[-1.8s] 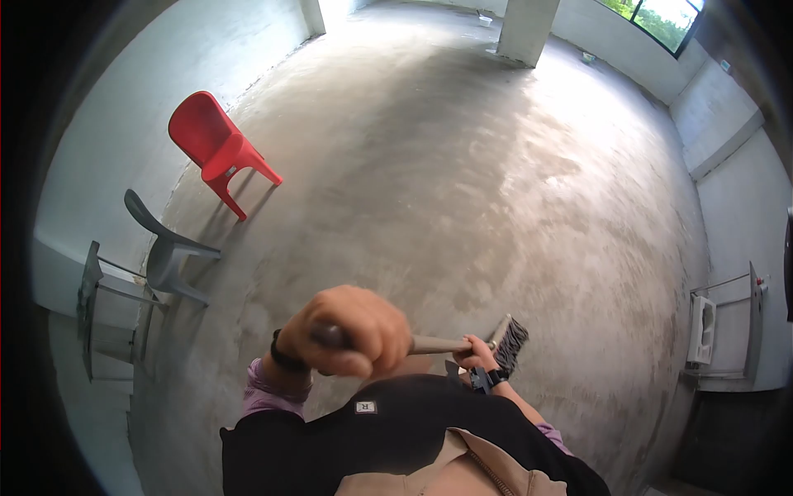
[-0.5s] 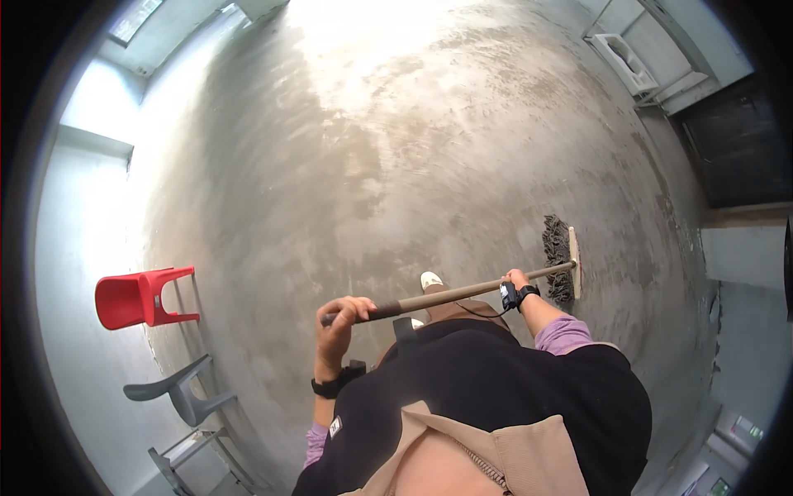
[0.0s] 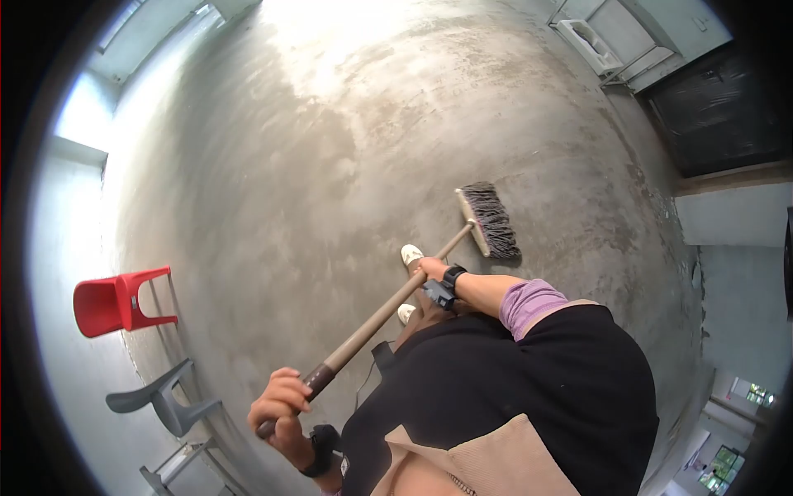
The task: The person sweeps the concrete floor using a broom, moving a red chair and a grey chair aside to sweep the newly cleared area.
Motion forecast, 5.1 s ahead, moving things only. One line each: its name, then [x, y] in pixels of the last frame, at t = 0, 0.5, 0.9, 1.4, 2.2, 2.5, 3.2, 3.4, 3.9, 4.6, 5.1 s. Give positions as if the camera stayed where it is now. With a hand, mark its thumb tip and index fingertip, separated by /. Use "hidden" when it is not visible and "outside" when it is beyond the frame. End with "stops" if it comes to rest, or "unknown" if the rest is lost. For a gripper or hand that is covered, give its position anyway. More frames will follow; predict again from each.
long-handled grey string mop: [406, 289] [348, 389] [464, 314] [562, 271] [529, 368] [519, 437] [614, 346] [636, 340] [627, 371] [603, 475] [643, 439]
left hand: [286, 413]/[292, 418] outside outside [551, 328]/[548, 333] outside outside [621, 426]/[615, 429] [636, 395]/[631, 399] [641, 431]/[642, 432] outside outside
right hand: [417, 266]/[418, 267] [343, 339]/[345, 339] [431, 278]/[435, 279] [555, 246]/[554, 249] [499, 324]/[498, 327] [477, 396]/[477, 397] [584, 319]/[583, 323] [618, 315]/[617, 318] [606, 338]/[604, 340] [559, 447]/[560, 446] [609, 400]/[610, 401]

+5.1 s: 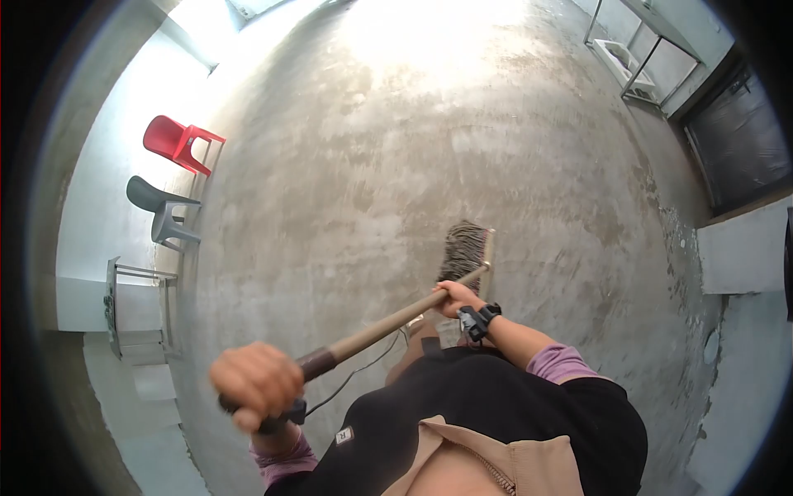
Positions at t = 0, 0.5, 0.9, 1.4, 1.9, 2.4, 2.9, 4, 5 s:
long-handled grey string mop: [414, 310] [524, 332] [525, 370] [405, 449] outside [526, 492] [562, 461] outside outside
left hand: [253, 426]/[264, 414] [428, 330]/[433, 340] [442, 395]/[443, 402] outside outside outside outside outside outside
right hand: [438, 284]/[439, 287] [548, 320]/[544, 324] [551, 348]/[549, 351] [443, 388]/[444, 391] [401, 436]/[403, 438] [526, 419]/[528, 423] [573, 427]/[572, 431] [419, 490]/[420, 491] [576, 451]/[572, 455]

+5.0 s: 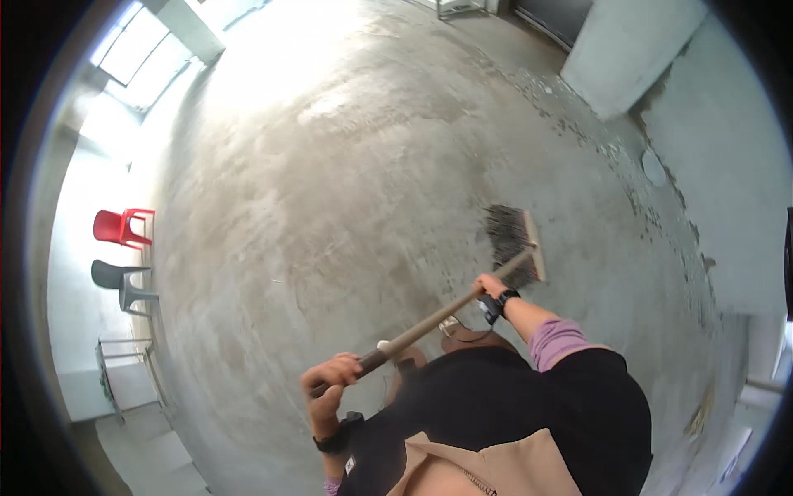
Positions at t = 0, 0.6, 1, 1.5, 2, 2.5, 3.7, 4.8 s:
long-handled grey string mop: [447, 311] [487, 343] [402, 423] outside [461, 440] [593, 384] outside [621, 406]
left hand: [339, 382]/[341, 390] [397, 421]/[396, 421] outside outside outside [548, 445]/[550, 447] outside [621, 477]/[624, 476]
right hand: [477, 279]/[475, 285] [520, 301]/[516, 307] [434, 377]/[434, 373] [375, 449]/[375, 450] [469, 380]/[465, 386] [592, 351]/[590, 355] [474, 461]/[473, 465] [609, 367]/[608, 366]

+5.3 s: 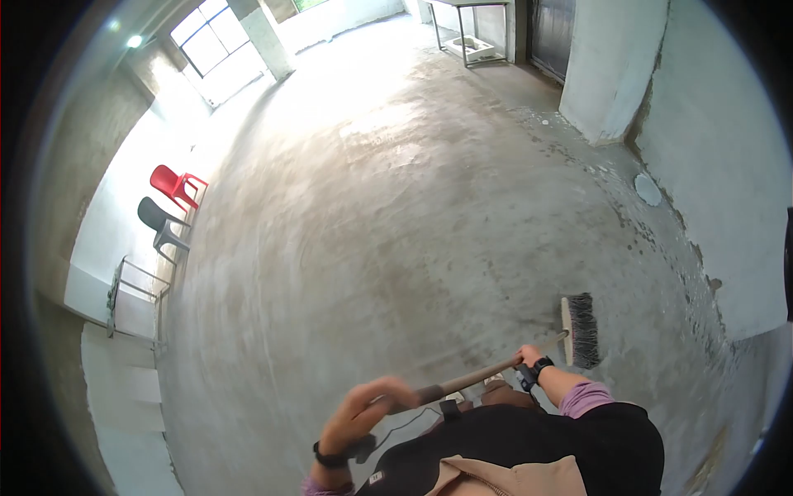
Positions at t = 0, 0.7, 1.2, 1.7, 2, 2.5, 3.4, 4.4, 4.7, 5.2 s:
long-handled grey string mop: [494, 370] [410, 409] [554, 365] [583, 343] [543, 321] [404, 275] [387, 378] [265, 369] [237, 382] [212, 360]
left hand: [390, 401]/[407, 400] [277, 450]/[281, 444] [480, 412]/[485, 405] [554, 372]/[568, 354] [546, 336]/[553, 320] [435, 292]/[422, 317] [400, 370]/[398, 364] [290, 371]/[289, 375] [266, 391]/[266, 394] [245, 397]/[245, 397]
right hand: [517, 352]/[514, 354] [432, 393]/[433, 395] [562, 353]/[562, 350] [587, 329]/[587, 331] [550, 311]/[546, 313] [474, 308]/[461, 306] [451, 329]/[461, 325] [271, 246]/[267, 234] [211, 275]/[209, 268] [187, 266]/[183, 264]

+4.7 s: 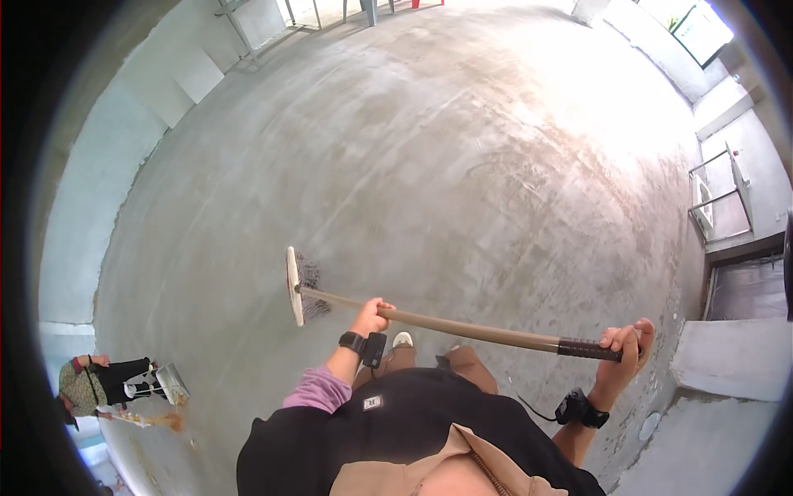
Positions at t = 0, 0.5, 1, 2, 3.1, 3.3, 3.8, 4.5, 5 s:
long-handled grey string mop: [415, 320] [386, 237] [335, 163] [315, 67] [231, 92] [230, 89] [242, 73] [304, 33] [312, 23]
left hand: [380, 297]/[379, 302] [341, 267]/[341, 268] [306, 209]/[305, 209] [328, 92]/[328, 93] [232, 119]/[232, 121] [232, 118]/[233, 119] [244, 102]/[244, 103] [333, 65]/[331, 66] [341, 60]/[340, 60]
right hand: [633, 331]/[639, 320] [544, 160]/[545, 153] [461, 78]/[459, 74] outside [246, 51]/[246, 49] [236, 47]/[238, 47] [258, 26]/[257, 28] outside outside

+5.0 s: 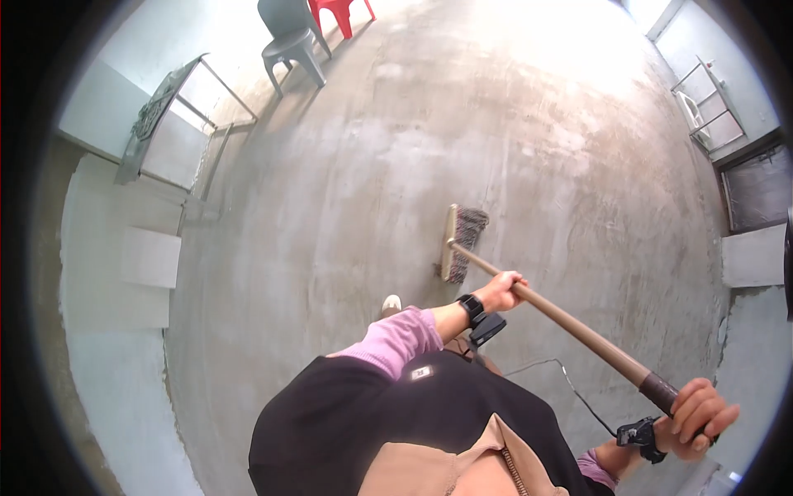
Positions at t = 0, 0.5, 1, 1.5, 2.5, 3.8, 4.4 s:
long-handled grey string mop: [539, 301] [364, 260] [298, 264] [387, 214] [516, 156] [419, 140] [591, 117]
left hand: [519, 276]/[517, 278] [351, 252]/[355, 255] [290, 266]/[295, 269] [369, 241]/[372, 236] [497, 180]/[495, 182] [388, 175]/[391, 179] [561, 146]/[560, 146]
right hand: [696, 444]/[708, 427] [444, 263]/[461, 258] [330, 236]/[334, 229] [487, 148]/[494, 146] [652, 110]/[672, 116] [513, 70]/[515, 66] [701, 92]/[710, 101]

